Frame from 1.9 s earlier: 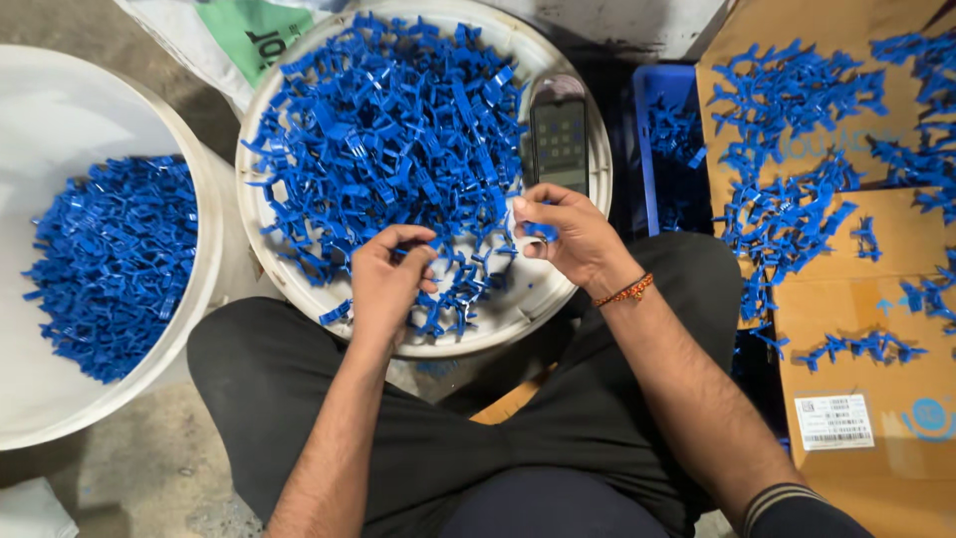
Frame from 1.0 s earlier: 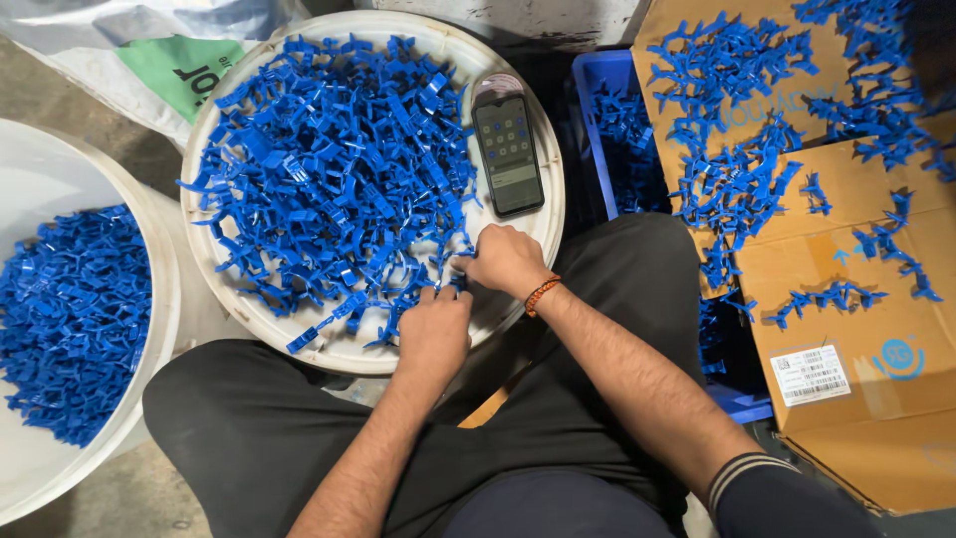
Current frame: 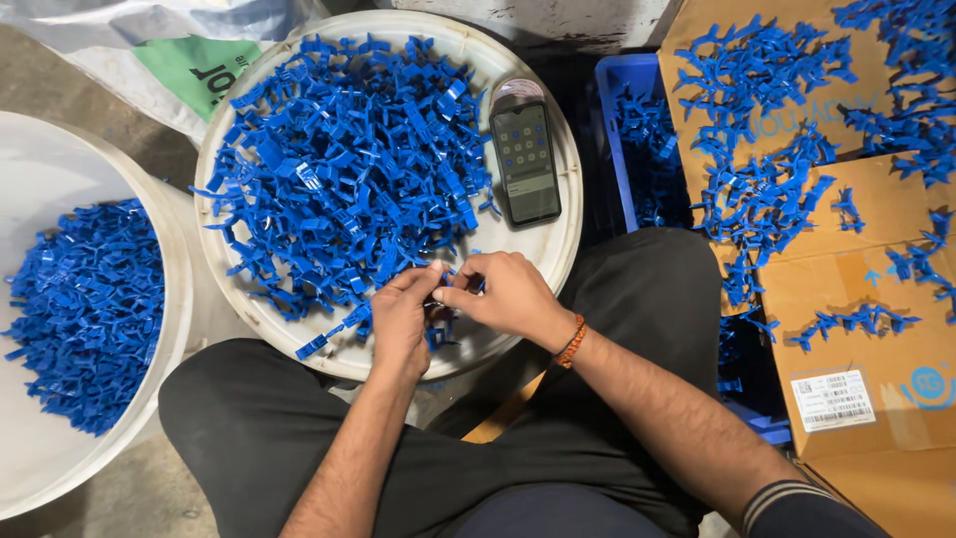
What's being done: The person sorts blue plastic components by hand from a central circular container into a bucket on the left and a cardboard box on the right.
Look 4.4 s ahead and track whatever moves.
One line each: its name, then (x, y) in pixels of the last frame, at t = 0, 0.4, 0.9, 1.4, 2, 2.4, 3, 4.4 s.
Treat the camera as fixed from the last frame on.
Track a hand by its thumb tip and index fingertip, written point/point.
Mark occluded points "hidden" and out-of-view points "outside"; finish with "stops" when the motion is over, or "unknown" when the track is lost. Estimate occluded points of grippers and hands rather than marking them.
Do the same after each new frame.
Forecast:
handful of blue plastic clips: hidden (501, 279) (504, 249) (519, 245) (495, 247) (481, 249) (488, 276) (517, 228)
left hand: (434, 268)/(441, 277) (453, 276)/(461, 292) (464, 285)/(470, 284) (470, 308)/(456, 293) (413, 261)/(422, 269) (445, 276)/(447, 276) (404, 257)/(415, 249) (490, 314)/(476, 298)
right hand: (444, 296)/(465, 294) (478, 295)/(493, 299) (491, 203)/(484, 228) (493, 199)/(499, 224) (451, 260)/(459, 253) (443, 251)/(438, 253) (463, 253)/(455, 264) (513, 184)/(508, 198)

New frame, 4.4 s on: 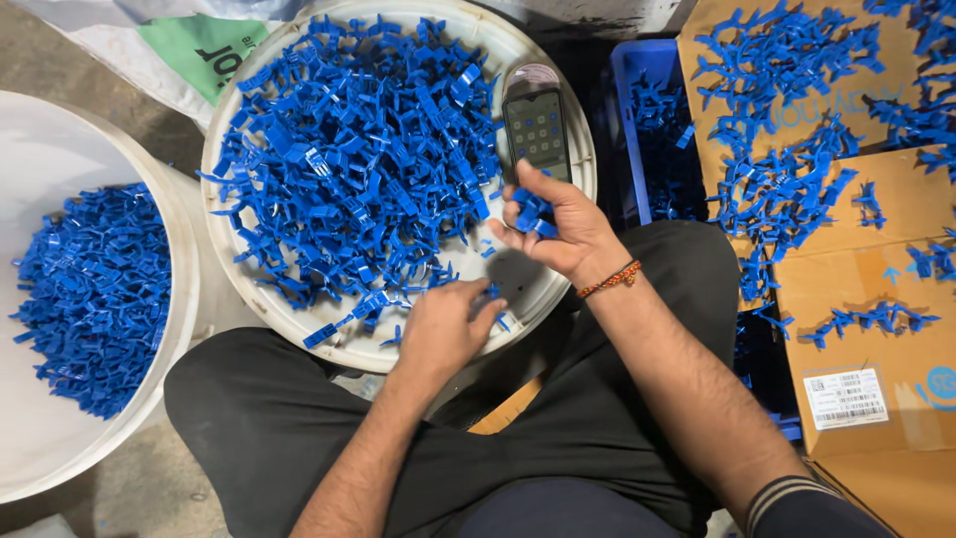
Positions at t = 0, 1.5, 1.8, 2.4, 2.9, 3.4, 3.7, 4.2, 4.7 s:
handful of blue plastic clips: (532, 214) (474, 277) (516, 286) (502, 258) (537, 197) (528, 210) (521, 227) (481, 288) (482, 291)
left hand: (502, 302)/(488, 285) (459, 250)/(449, 271) (418, 234)/(420, 261) (463, 266)/(455, 266) (514, 295)/(494, 270) (432, 258)/(427, 246) (415, 254)/(415, 240) (431, 259)/(432, 260) (455, 258)/(450, 270)
right hand: (528, 167)/(523, 182) (468, 293)/(484, 294) (476, 265)/(489, 289) (478, 218)/(470, 240) (535, 154)/(521, 162) (512, 174)/(510, 170) (496, 195)/(493, 191) (453, 309)/(449, 300) (450, 295)/(472, 308)

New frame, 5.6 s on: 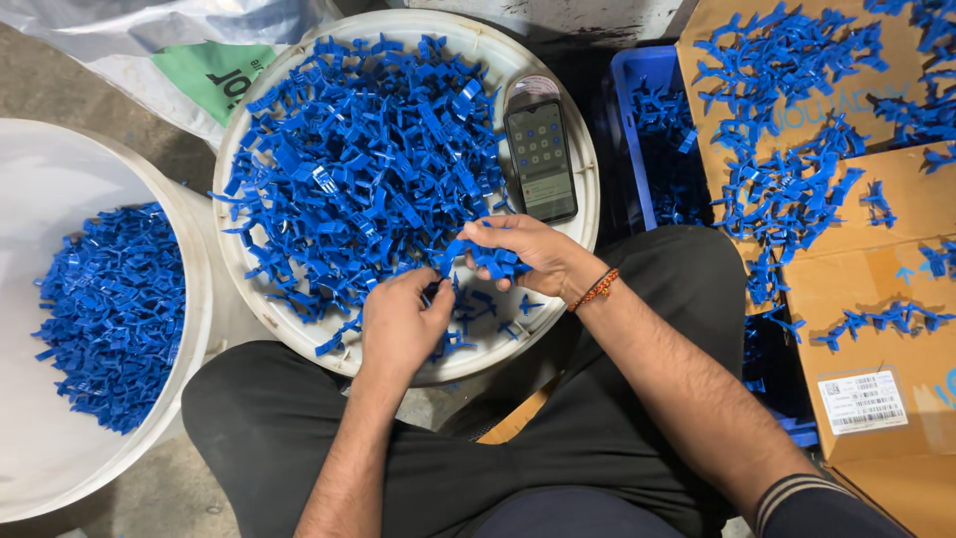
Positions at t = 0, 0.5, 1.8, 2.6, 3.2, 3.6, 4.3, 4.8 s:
handful of blue plastic clips: (493, 260) (488, 271) (73, 278) hidden hidden hidden hidden hidden
left hand: (450, 285)/(441, 284) (448, 275)/(446, 267) (475, 294)/(476, 280) (433, 291)/(436, 273) (411, 246)/(400, 251) (442, 240)/(445, 258) (468, 255)/(462, 252) (473, 257)/(467, 254)
right hand: (473, 227)/(464, 245) (462, 240)/(460, 245) outside/(36, 249) (504, 238)/(503, 231) (469, 282)/(472, 273) (455, 264)/(458, 248) (586, 232)/(587, 180) (581, 231)/(584, 175)

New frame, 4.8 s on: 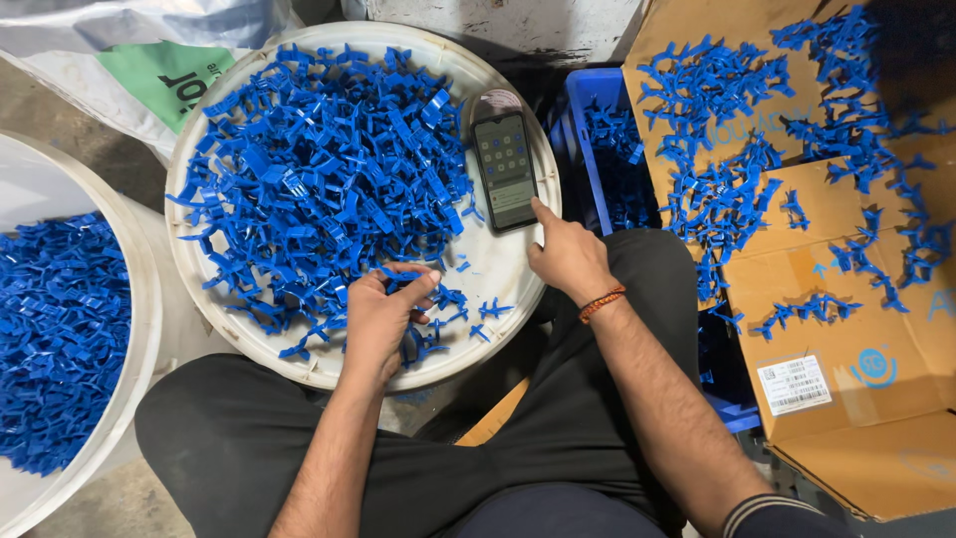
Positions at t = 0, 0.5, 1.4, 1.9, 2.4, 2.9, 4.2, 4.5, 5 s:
small blue plastic piece: (403, 276) (395, 275) (410, 270) (414, 271) (411, 270) (419, 274) (420, 271) stops
left hand: (435, 277)/(428, 274) (430, 277)/(408, 267) (439, 276)/(434, 278) (443, 279)/(439, 284) (438, 274)/(440, 281) (440, 273)/(441, 292) (451, 277)/(451, 289) stops
right hand: (536, 249)/(537, 196) (532, 239)/(547, 194) (528, 230)/(530, 176) (502, 240)/(513, 184) (543, 218)/(550, 166) (517, 241)/(530, 183) (502, 181)/(491, 133) (500, 183)/(491, 135) (505, 178)/(504, 133)

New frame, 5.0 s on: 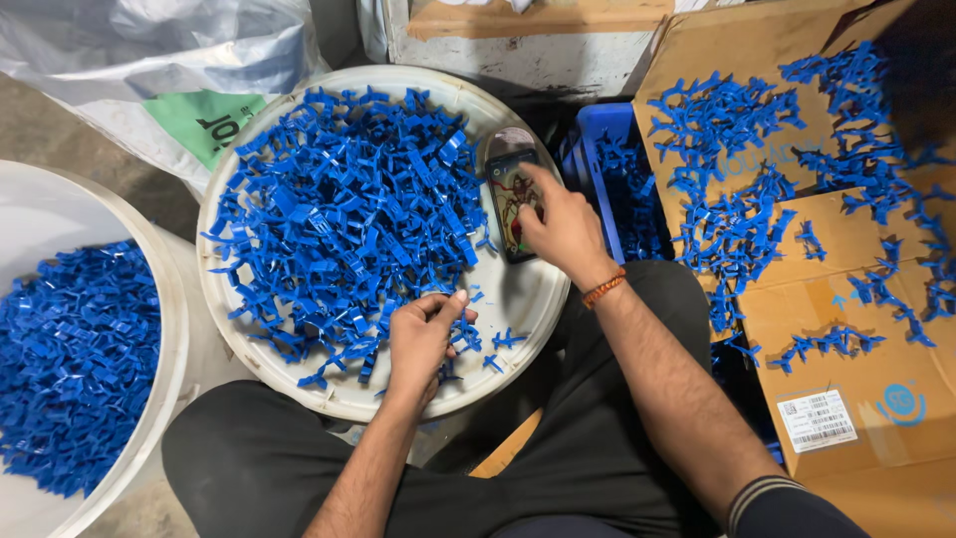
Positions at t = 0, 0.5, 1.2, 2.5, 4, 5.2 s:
left hand: (462, 294)/(469, 310) (438, 292)/(443, 298) (473, 326)/(469, 319) (373, 279)/(384, 284) (416, 322)/(410, 314) (405, 315)/(404, 311)
right hand: (523, 208)/(523, 165) (445, 321)/(445, 335) (455, 288)/(461, 309) (445, 317)/(447, 313) (485, 254)/(472, 251) (461, 290)/(456, 277)

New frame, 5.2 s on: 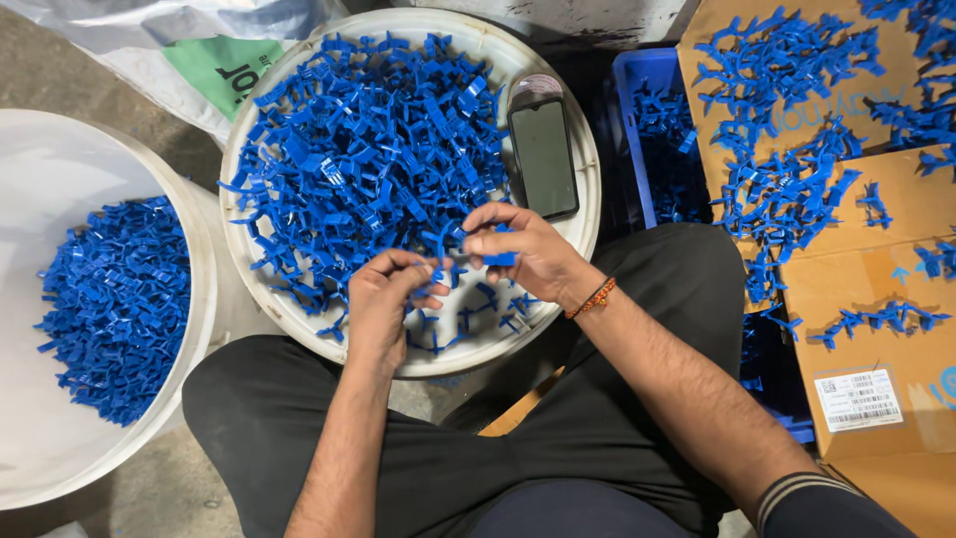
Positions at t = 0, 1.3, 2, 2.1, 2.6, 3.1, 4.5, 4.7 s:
handful of blue plastic clips: (497, 251) (483, 275) (490, 272) (490, 273) (524, 208) (523, 231) (481, 261) (499, 252)
left hand: (423, 266)/(423, 262) (463, 264)/(462, 285) (465, 282)/(459, 287) (465, 283)/(461, 285) (504, 293)/(491, 266) (469, 273)/(468, 261) (424, 247)/(419, 261) (460, 274)/(455, 277)
right hand: (481, 242)/(477, 228) (474, 292)/(488, 287) (465, 247)/(455, 255) (461, 248)/(459, 261) (534, 155)/(510, 184) (507, 187)/(510, 206) (452, 279)/(458, 284) (466, 230)/(460, 230)

